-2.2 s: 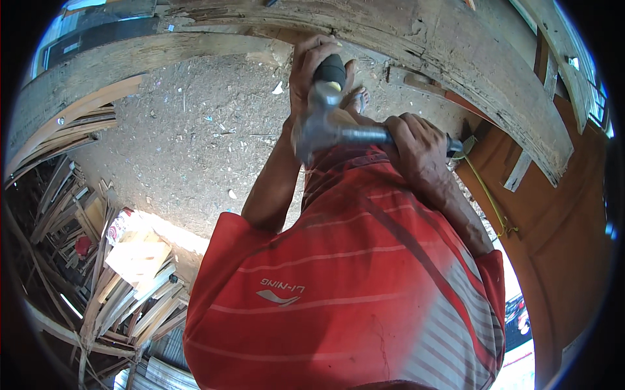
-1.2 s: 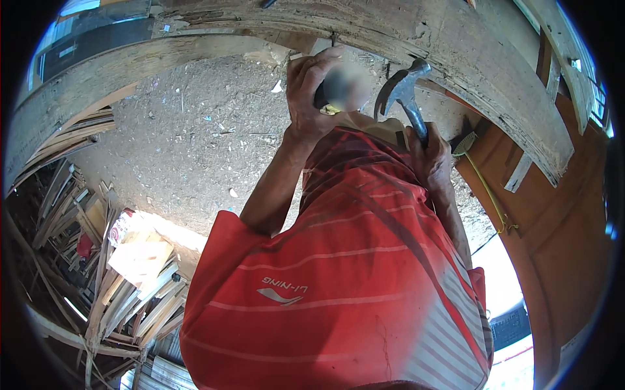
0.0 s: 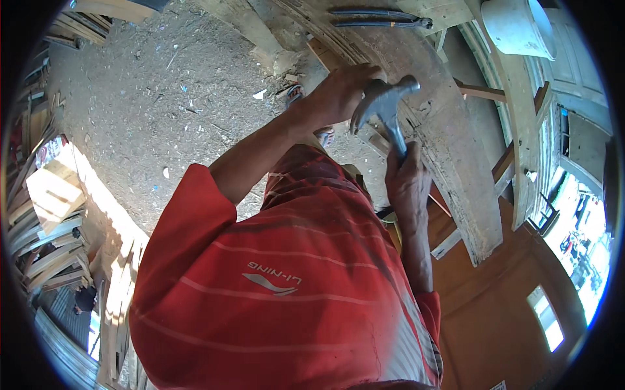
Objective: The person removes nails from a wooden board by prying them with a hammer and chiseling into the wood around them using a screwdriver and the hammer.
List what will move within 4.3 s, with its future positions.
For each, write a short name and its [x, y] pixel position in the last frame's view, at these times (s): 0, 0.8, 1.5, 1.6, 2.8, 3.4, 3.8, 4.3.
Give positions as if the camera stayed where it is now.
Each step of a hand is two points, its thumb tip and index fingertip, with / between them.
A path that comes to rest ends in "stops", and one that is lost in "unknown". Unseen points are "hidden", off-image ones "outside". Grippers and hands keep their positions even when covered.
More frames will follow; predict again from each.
steel claw hammer: [393, 127] [446, 127] [443, 126] [444, 124] [446, 123] [447, 132] [446, 130] [445, 122]
screwdriver with black and yellow-green handle: [362, 84] [365, 88] [357, 94] [357, 93] [355, 96] [353, 90] [354, 88] [328, 131]
left hand: [379, 102]/[379, 81] [357, 51]/[354, 55] [359, 97]/[363, 97] [359, 98]/[364, 96] [360, 100]/[367, 95] [358, 98]/[360, 104] [363, 101]/[359, 97] [344, 150]/[331, 108]
right hand: [395, 148]/[403, 150] [437, 137]/[433, 147] [434, 136]/[433, 146] [434, 135]/[433, 145] [433, 135]/[435, 146] [434, 138]/[436, 153] [432, 139]/[435, 150] [431, 131]/[436, 143]

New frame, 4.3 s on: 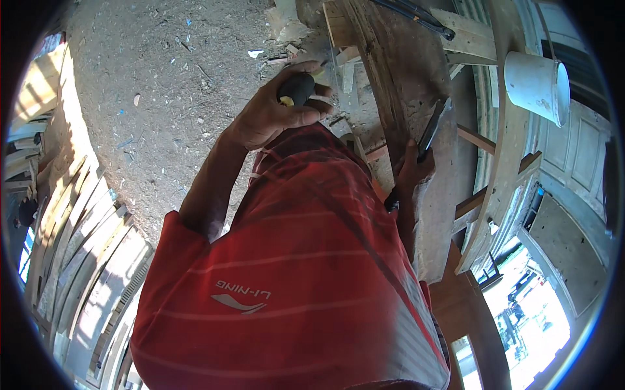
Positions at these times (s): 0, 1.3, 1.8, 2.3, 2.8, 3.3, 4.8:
steel claw hammer: [429, 136] [385, 146] [303, 180] [277, 185] [266, 139] [285, 114] [289, 114]
screwdriver with black and yellow-green handle: [305, 82] [382, 7] [334, 92] [342, 94] [336, 103] [347, 109] [347, 114]
left hand: [313, 107]/[318, 66] [375, 24]/[388, 10] [322, 97]/[344, 106] [329, 96]/[352, 106] [321, 107]/[347, 115] [331, 113]/[356, 117] [335, 114]/[358, 119]
right hand: [411, 139]/[412, 153] [369, 151]/[369, 162] [290, 174]/[283, 185] [264, 174]/[254, 181] [259, 124]/[243, 125] [283, 98]/[268, 98] [284, 96]/[265, 98]

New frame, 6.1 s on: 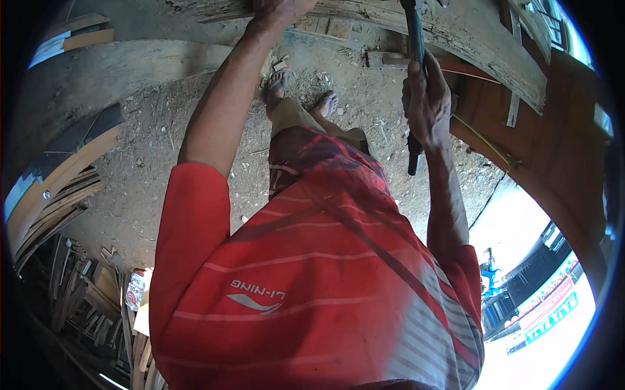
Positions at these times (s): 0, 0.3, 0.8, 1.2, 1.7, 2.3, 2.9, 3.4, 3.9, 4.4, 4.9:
steel claw hammer: [416, 44] [459, 28] [493, 21] [417, 55] [419, 59] [403, 46] [513, 96] [456, 67] [431, 81] [429, 122] [422, 133]
left hand: outside outside outside outside outside outside outside outside outside [377, 40]/[370, 37] [353, 25]/[361, 22]
right hand: [410, 64]/[410, 54] [458, 52]/[448, 36] [485, 38]/[465, 28] [405, 74]/[417, 79] [400, 70]/[410, 73] [397, 65]/[410, 71] [442, 69]/[440, 71] [412, 67]/[417, 74] [421, 99]/[428, 108] [422, 136]/[423, 144] [414, 147]/[418, 152]

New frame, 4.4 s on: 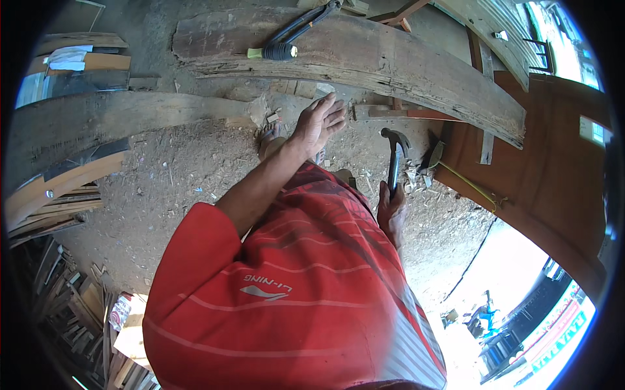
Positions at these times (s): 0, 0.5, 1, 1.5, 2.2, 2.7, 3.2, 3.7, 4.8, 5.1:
steel claw hammer: [394, 171] [389, 181] [384, 171] [378, 144] [343, 72] [359, 81] [330, 83] [307, 76] [290, 86] [301, 110]
screwdriver with black and yellow-green handle: [264, 53] [264, 53] [264, 53] [264, 53] [264, 53] [264, 53] [196, 93] [208, 84] [212, 79] [214, 85]
left hand: [337, 97]/[336, 94] [321, 85]/[331, 80] [319, 85]/[329, 81] [254, 84]/[259, 84] [258, 89]/[254, 84] [247, 75]/[255, 62] [231, 94]/[226, 91] [234, 63]/[233, 66] [232, 64]/[234, 65] [217, 85]/[231, 77]
right hand: [385, 183]/[388, 191] [380, 195]/[385, 200] [376, 185]/[384, 192] [371, 160]/[381, 168] [336, 90]/[350, 99] [355, 98]/[367, 106] [331, 101]/[347, 105] [307, 104]/[321, 107] [297, 106]/[308, 102] [317, 127]/[326, 120]

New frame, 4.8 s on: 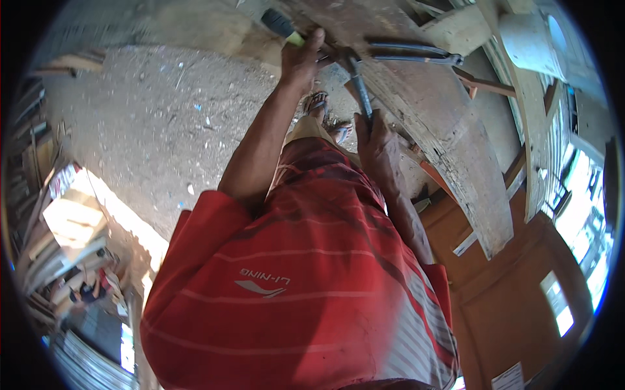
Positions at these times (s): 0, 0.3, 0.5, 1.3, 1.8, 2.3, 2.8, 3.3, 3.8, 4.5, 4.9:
steel claw hammer: [361, 95] [355, 122] [395, 153] [449, 220] [449, 217] [443, 202] [433, 193] stops
screwdriver with black and yellow-green handle: [292, 36] [285, 44] [291, 48] [435, 161] [444, 152] [442, 143] [443, 147] [443, 146] [440, 154] [437, 155] [439, 160]
left hand: [319, 31]/[316, 31] [288, 40]/[306, 39] [290, 41]/[300, 50] [423, 146]/[429, 136] [434, 148]/[434, 138] [434, 145]/[432, 134] [432, 148]/[439, 138] [433, 145]/[440, 137] [430, 149]/[442, 146] [424, 146]/[440, 147] [425, 150]/[438, 147]
right hand: [355, 118]/[366, 120] [360, 148]/[370, 146] [385, 173]/[392, 173] [439, 224]/[434, 227] [441, 223]/[433, 225] [433, 211]/[427, 212] [422, 199]/[415, 205] [421, 196]/[410, 201] stops

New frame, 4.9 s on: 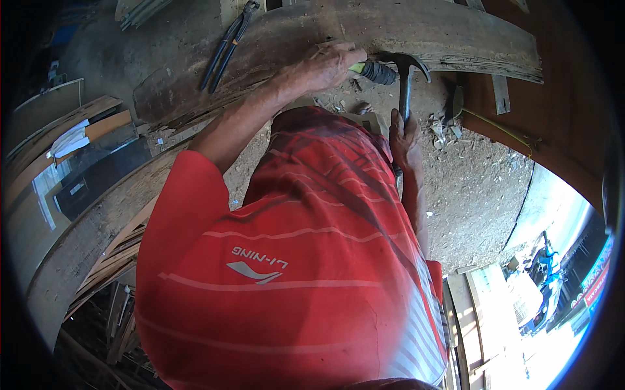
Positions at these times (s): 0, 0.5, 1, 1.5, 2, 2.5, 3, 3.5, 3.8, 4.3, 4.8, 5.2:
steel claw hammer: [405, 97] [405, 95] [406, 96] [409, 98] [406, 102] [377, 109] [346, 101] [422, 111] [403, 122] [394, 145] [379, 144] [381, 139]
screwdriver with black and yellow-green handle: [363, 68] [355, 66] [345, 63] [365, 66] [288, 34] [284, 52] [275, 47] [290, 56] [325, 73] [358, 53] [339, 63] [349, 60]
left hand: [350, 74]/[356, 59] [344, 75]/[351, 60] [344, 72]/[342, 55] [357, 71]/[357, 60] [308, 41]/[299, 41] [295, 55]/[285, 57] [288, 49]/[285, 51] [301, 61]/[290, 57] [325, 73]/[324, 62] [349, 66]/[346, 46] [340, 69]/[337, 59] [344, 68]/[341, 58]
right hand: [395, 110]/[397, 119] [395, 110]/[398, 119] [398, 111]/[399, 120] [402, 108]/[398, 125] [396, 114]/[391, 130] [370, 123]/[364, 140] [336, 121]/[344, 133] [400, 118]/[400, 131] [388, 134]/[388, 148] [381, 156]/[380, 168] [367, 157]/[369, 168] [368, 156]/[372, 163]

